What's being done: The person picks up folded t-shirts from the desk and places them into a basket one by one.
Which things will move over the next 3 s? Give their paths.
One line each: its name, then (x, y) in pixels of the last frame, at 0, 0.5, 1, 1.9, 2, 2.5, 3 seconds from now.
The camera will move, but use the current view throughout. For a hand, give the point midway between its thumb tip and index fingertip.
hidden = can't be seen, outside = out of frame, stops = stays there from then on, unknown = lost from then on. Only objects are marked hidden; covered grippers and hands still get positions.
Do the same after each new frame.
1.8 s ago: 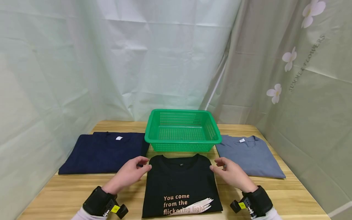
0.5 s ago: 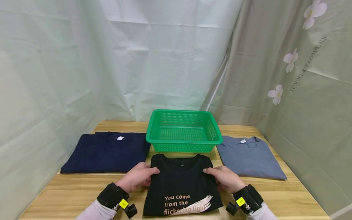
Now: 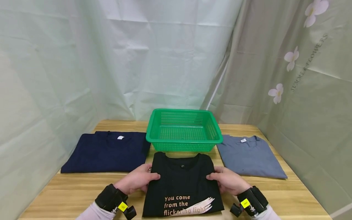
black printed folded t-shirt: (183, 185) (184, 182) (186, 178) (187, 164) (187, 162) (187, 152) (187, 143)
left hand: (155, 174) (150, 169) (150, 164) (151, 151) (151, 149) (152, 140) (154, 133)
right hand: (199, 177) (205, 174) (208, 169) (210, 156) (209, 155) (208, 146) (206, 137)

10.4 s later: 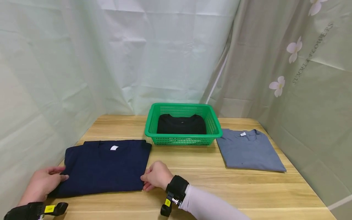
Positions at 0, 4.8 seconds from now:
navy folded t-shirt: (103, 168) (125, 141)
right hand: (135, 181) (155, 132)

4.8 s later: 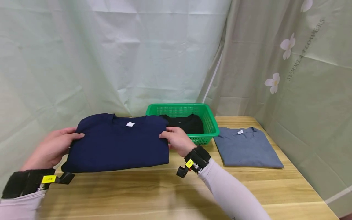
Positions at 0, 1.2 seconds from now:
navy folded t-shirt: (121, 144) (160, 140)
right hand: (151, 133) (185, 131)

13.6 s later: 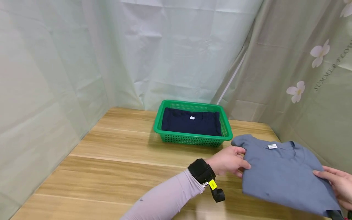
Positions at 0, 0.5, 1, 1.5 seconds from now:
gray-blue folded t-shirt: (283, 175) (273, 167) (259, 159) (245, 153)
left hand: (245, 160) (238, 155) (224, 146) (209, 137)

